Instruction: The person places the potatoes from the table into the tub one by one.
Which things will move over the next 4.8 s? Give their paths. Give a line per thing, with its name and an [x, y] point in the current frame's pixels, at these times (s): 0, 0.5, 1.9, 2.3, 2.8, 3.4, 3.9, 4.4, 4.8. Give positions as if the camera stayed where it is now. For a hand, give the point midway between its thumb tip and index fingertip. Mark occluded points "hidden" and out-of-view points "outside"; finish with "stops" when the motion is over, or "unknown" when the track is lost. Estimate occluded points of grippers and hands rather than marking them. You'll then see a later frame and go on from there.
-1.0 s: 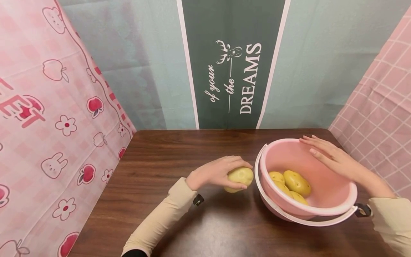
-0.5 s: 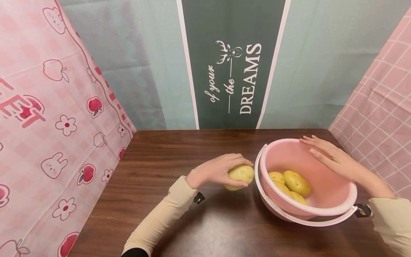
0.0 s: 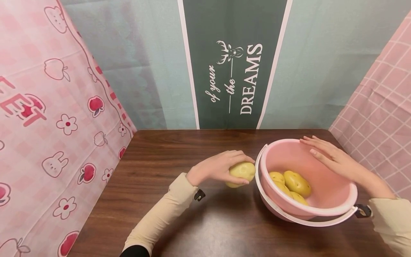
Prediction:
pale yellow potato: [241, 173] [242, 170] [252, 164] [255, 164] [259, 163] [264, 161] [270, 160] [273, 158] [276, 157]
left hand: [256, 175] [258, 171] [268, 166] [271, 165] [275, 165] [280, 162] [286, 161] [289, 160] [292, 160]

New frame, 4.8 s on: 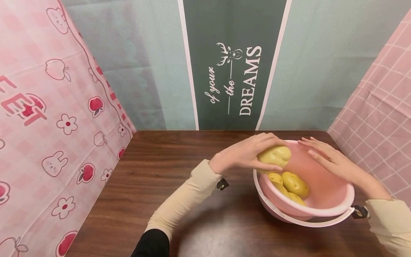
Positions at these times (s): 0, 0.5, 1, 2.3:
pale yellow potato: [274, 158] [276, 158] [278, 158] [285, 161]
left hand: [290, 160] [292, 160] [294, 160] [301, 162]

